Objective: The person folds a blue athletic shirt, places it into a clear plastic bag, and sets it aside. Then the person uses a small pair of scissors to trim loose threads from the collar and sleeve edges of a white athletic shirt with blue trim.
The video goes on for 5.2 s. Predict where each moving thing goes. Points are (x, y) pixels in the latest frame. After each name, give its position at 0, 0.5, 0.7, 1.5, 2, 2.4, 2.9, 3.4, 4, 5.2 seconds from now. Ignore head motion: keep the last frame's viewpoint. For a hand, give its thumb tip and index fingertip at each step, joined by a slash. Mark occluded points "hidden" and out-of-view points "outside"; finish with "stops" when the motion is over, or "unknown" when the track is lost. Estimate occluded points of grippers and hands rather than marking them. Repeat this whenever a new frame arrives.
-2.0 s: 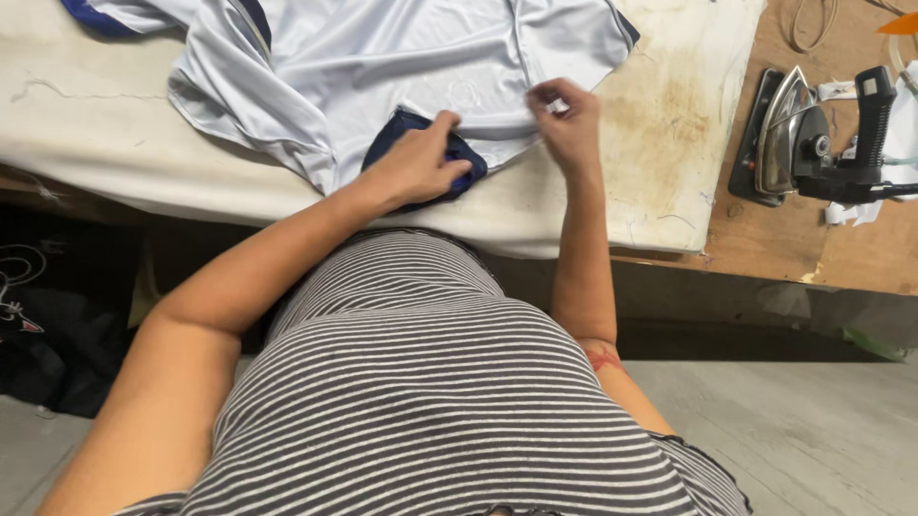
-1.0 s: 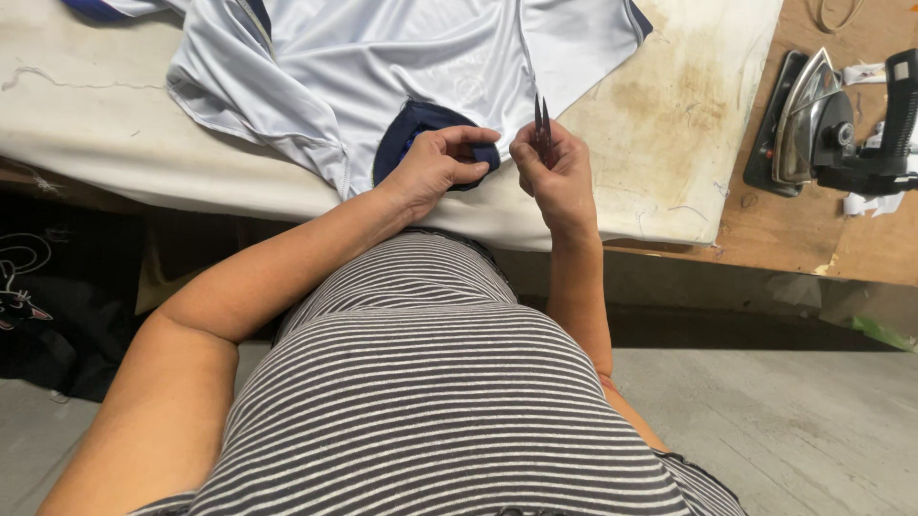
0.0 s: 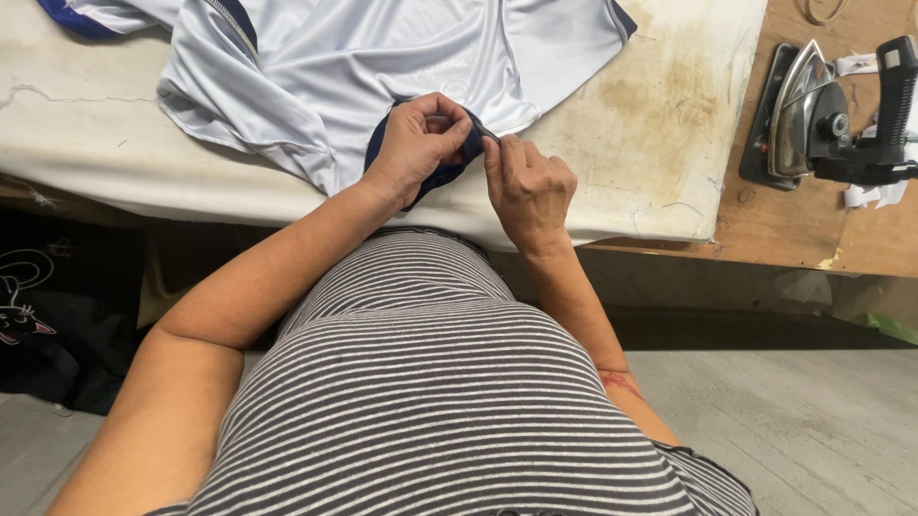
white athletic shirt with blue trim: (387, 69) (391, 68) (393, 59) (399, 66) (399, 67) (399, 63) (394, 64) (389, 69) (392, 63) (419, 54)
small metal thread scissors: (491, 136) (464, 113) (453, 117) (412, 114) (409, 112) (408, 106) (443, 86) (424, 113) (411, 117) (514, 37)
left hand: (471, 121)/(468, 125) (361, 106)/(354, 102) (400, 103)/(392, 95) (390, 103)/(383, 104) (387, 101)/(383, 105) (382, 96)/(380, 100) (142, 52)/(116, 15) (404, 128)/(389, 116) (406, 121)/(394, 116) unknown
right hand: (488, 139)/(503, 145) (470, 107)/(461, 129) (448, 114)/(445, 128) (404, 116)/(435, 129) (403, 115)/(435, 123) (411, 108)/(436, 120) (445, 73)/(443, 110) (425, 111)/(430, 124) (411, 123)/(424, 125) (513, 32)/(521, 50)

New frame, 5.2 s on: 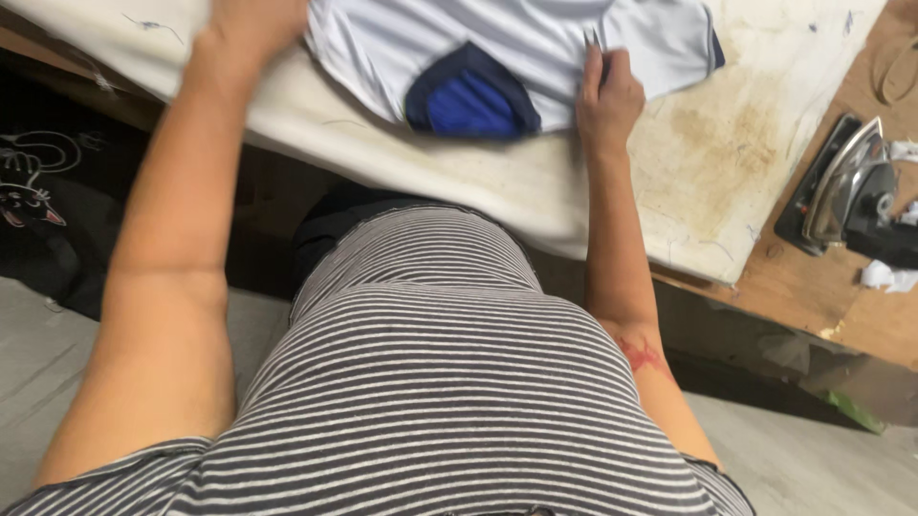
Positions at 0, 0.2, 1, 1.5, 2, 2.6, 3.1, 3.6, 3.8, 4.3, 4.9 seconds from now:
white athletic shirt with blue trim: (495, 40) (507, 27) (488, 12) (476, 12) (479, 9) (480, 8) (478, 11) (442, 33) (468, 43) (473, 40) (473, 15)
small metal thread scissors: (594, 47) (614, 22) (538, 91) (559, 101) (532, 93) (549, 102) (524, 125) (663, 82) (678, 109) (515, 151) (461, 49)
right hand: (595, 42)/(596, 63) (609, 30)/(601, 50) (515, 77)/(521, 80) (549, 95)/(556, 103) (522, 100)/(542, 99) (539, 89)/(544, 95) (497, 130)/(503, 132) (658, 78)/(678, 89) (668, 106)/(687, 117) (508, 158)/(514, 127) (450, 55)/(466, 56)

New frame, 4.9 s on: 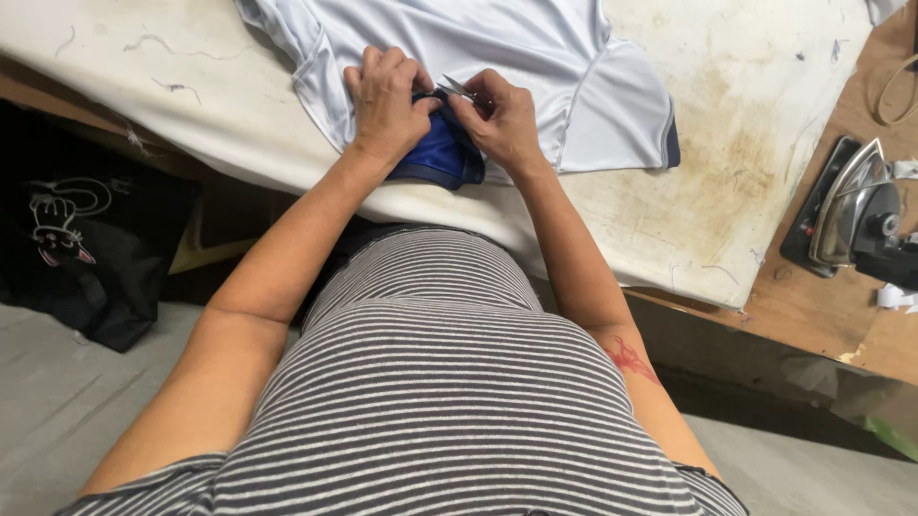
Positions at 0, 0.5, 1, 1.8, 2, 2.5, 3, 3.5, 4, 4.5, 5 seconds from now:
white athletic shirt with blue trim: (473, 60) (471, 64) (471, 65) (465, 64) (459, 70) (459, 71) (445, 66) stops
small metal thread scissors: (463, 92) (455, 98) (451, 96) (556, 107) (567, 178) (584, 114) (474, 109) (473, 105) (483, 101) (479, 102) (470, 136)
left hand: (437, 104)/(426, 92) (440, 102)/(428, 94) (441, 103)/(429, 95) (388, 132)/(402, 102) (354, 163)/(367, 145) (357, 94)/(350, 61) (361, 108)/(361, 97) (350, 81)/(348, 85) (219, 11)/(221, 31) (419, 121)/(425, 119) (417, 120)/(414, 119)
right hand: (454, 98)/(468, 97) (455, 103)/(469, 107) (453, 99)/(468, 106) (531, 120)/(548, 103) (560, 177)/(566, 160) (574, 118)/(585, 125) (473, 115)/(471, 106) (461, 112)/(463, 106) (468, 113)/(467, 107) (468, 116)/(466, 108) (464, 145)/(464, 129)

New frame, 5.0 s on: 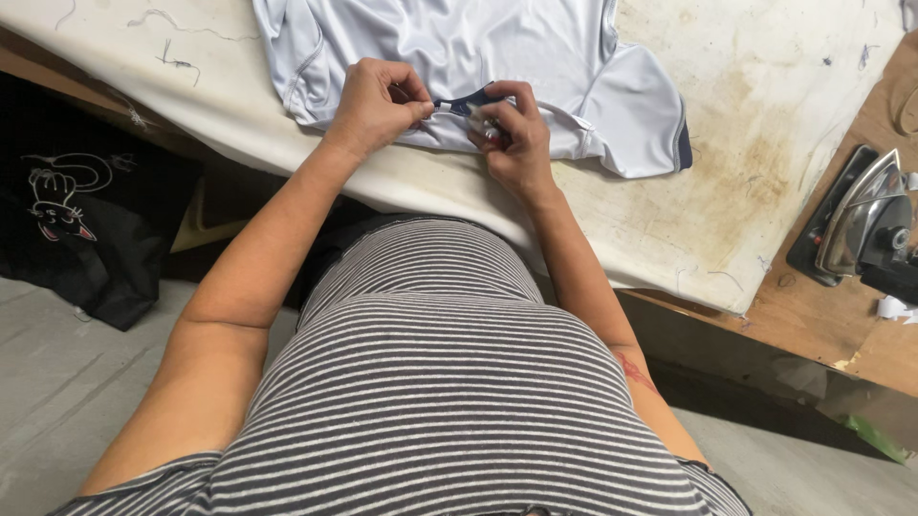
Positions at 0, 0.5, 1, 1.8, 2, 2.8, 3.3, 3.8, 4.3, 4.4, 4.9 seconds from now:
white athletic shirt with blue trim: (462, 60) (460, 63) (462, 66) (465, 74) (465, 74) (462, 73) (458, 75) (464, 73) (465, 71) (456, 74) (399, 42)
small metal thread scissors: (483, 126) (461, 108) (451, 108) (468, 160) (477, 149) (505, 89) (485, 112) (465, 122) (589, 106) (670, 125) (626, 164)
left hand: (430, 106)/(427, 106) (428, 88)/(423, 91) (432, 90)/(424, 92) (391, 78)/(382, 74) (376, 74)/(365, 74) (429, 120)/(432, 107) (435, 106)/(431, 111) (431, 103)/(423, 104) (392, 125)/(396, 110) (350, 122)/(362, 107) (457, 121)/(478, 115)
right hand: (476, 135)/(478, 119) (458, 117)/(477, 114) (445, 117)/(468, 128) (454, 161)/(457, 143) (457, 148)/(464, 135) (509, 96)/(511, 95) (470, 114)/(494, 113) (452, 121)/(477, 116) (574, 95)/(594, 104) (645, 105)/(662, 117) (617, 160)/(621, 167)

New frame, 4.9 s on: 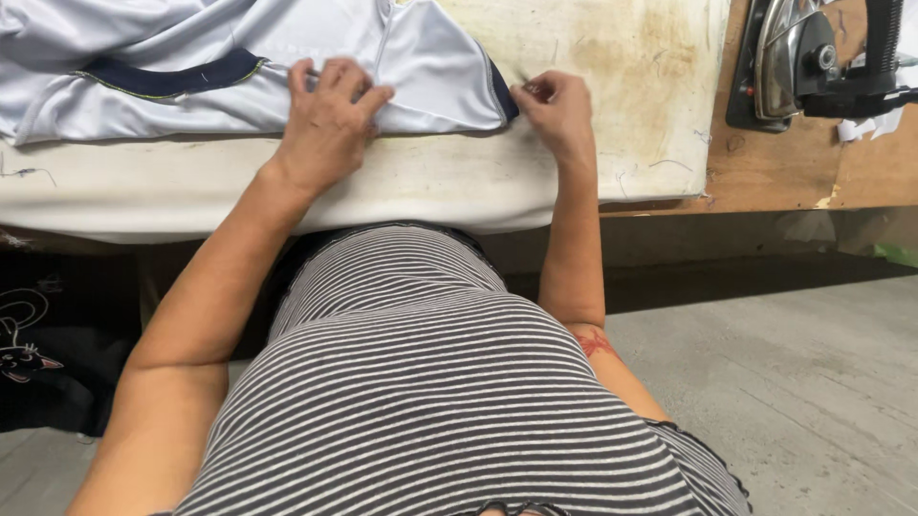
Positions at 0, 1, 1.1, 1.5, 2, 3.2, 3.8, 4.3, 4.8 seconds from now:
white athletic shirt with blue trim: (244, 60) (239, 56) (232, 54) (234, 55) (212, 41) (213, 33) (205, 29) (216, 24) (215, 46)
small metal thread scissors: (534, 89) outside outside (344, 16) outside outside (347, 48) (419, 24) (366, 73)
left hand: (345, 114)/(361, 100) (266, 140)/(224, 96) (265, 144)/(225, 90) (266, 125)/(238, 108) (315, 28)/(299, 15) (312, 96)/(297, 71) (288, 117)/(273, 83) (277, 108)/(286, 78) (310, 117)/(287, 88)
right hand: (522, 88)/(530, 93) outside/(393, 12) outside/(374, 8) (330, 29)/(331, 24) (352, 6)/(350, 4) outside/(357, 8) (329, 55)/(325, 47) (403, 44)/(403, 54) (340, 89)/(347, 61)

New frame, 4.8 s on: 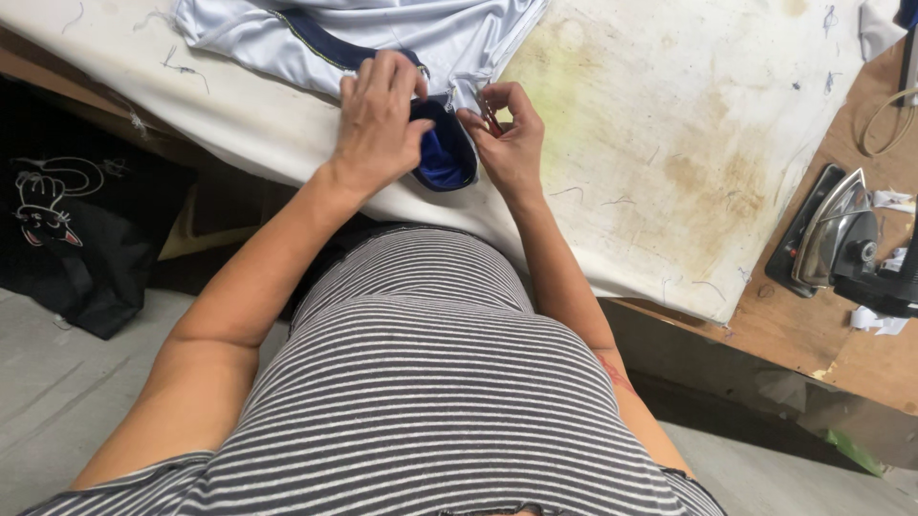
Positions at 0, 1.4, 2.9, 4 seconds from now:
white athletic shirt with blue trim: (387, 43) (378, 37) (362, 42) (370, 41)
left hand: (427, 128)/(422, 97) (474, 102)/(481, 96) (465, 104)/(465, 94) (468, 108)/(468, 98)
right hand: (460, 115)/(477, 96) (489, 107)/(487, 121) (486, 105)/(497, 129) (489, 109)/(501, 130)

